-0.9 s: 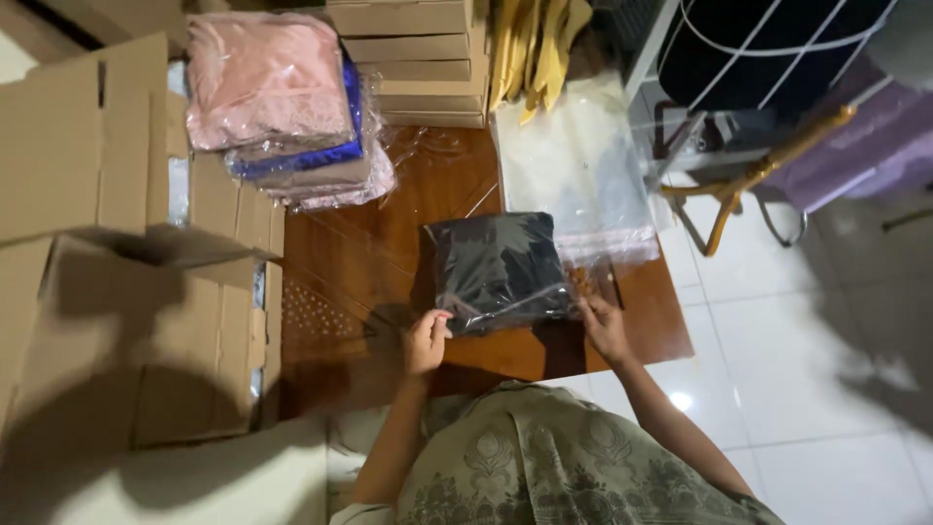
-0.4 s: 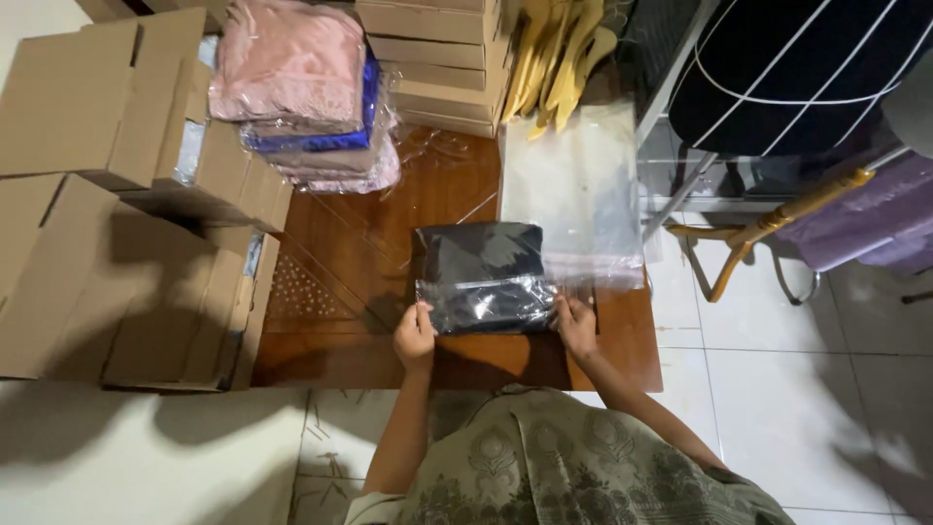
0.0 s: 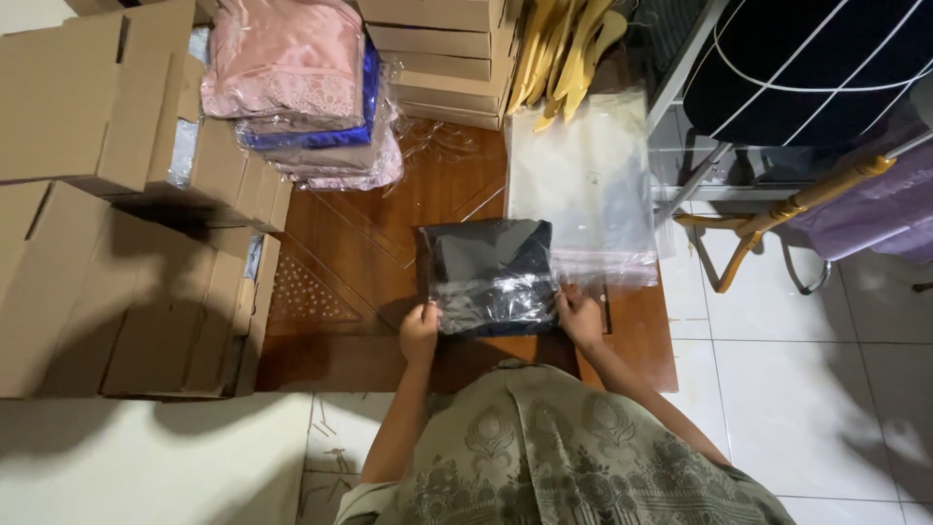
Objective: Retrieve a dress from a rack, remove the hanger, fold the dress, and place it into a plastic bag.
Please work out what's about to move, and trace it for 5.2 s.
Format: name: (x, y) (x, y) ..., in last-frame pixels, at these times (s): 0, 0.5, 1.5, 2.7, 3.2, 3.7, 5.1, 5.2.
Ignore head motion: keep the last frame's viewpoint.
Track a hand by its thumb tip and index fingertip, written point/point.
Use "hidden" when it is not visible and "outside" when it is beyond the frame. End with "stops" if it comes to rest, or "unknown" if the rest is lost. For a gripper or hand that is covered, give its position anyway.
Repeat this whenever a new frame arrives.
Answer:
left hand: (434, 306)/(439, 316) (448, 317)/(475, 303) (463, 312)/(458, 315) (505, 265)/(508, 240) (501, 267)/(509, 245) (494, 266)/(503, 245) (466, 290)/(473, 264) (465, 289)/(472, 263)
right hand: (555, 297)/(558, 305) (544, 313)/(528, 305) (535, 304)/(539, 299) (495, 327)/(487, 297) (499, 328)/(492, 301) (511, 300)/(507, 266) (494, 289)/(499, 248) (493, 288)/(499, 247)

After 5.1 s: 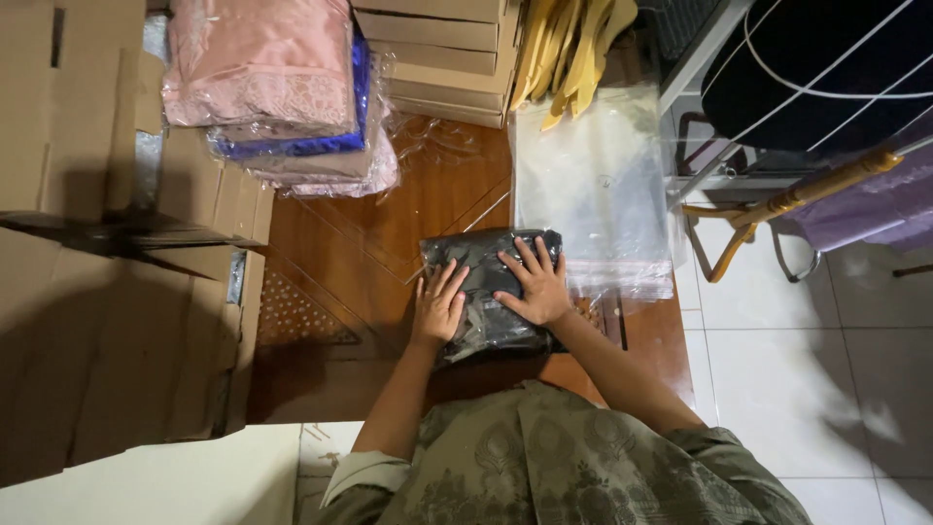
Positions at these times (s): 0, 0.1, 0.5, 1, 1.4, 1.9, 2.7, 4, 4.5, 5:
black dress in clear plastic bag: (491, 292) (491, 291) (491, 291) (494, 291) (500, 287) (492, 329) (487, 313) outside outside outside
left hand: (461, 297)/(470, 270) (461, 296)/(469, 268) (462, 296)/(468, 270) (465, 295)/(469, 269) (467, 290)/(472, 264) (419, 365)/(448, 304) (444, 326)/(440, 320) (193, 70)/(237, 61) (225, 28)/(238, 45) (290, 122)/(308, 116)
right hand: (492, 299)/(498, 255) (492, 298)/(498, 254) (493, 299)/(499, 256) (501, 303)/(504, 264) (514, 347)/(481, 326) (528, 356)/(483, 330) (566, 352)/(568, 292) (354, 118)/(366, 69) (322, 24)/outside (295, 76)/(269, 5)

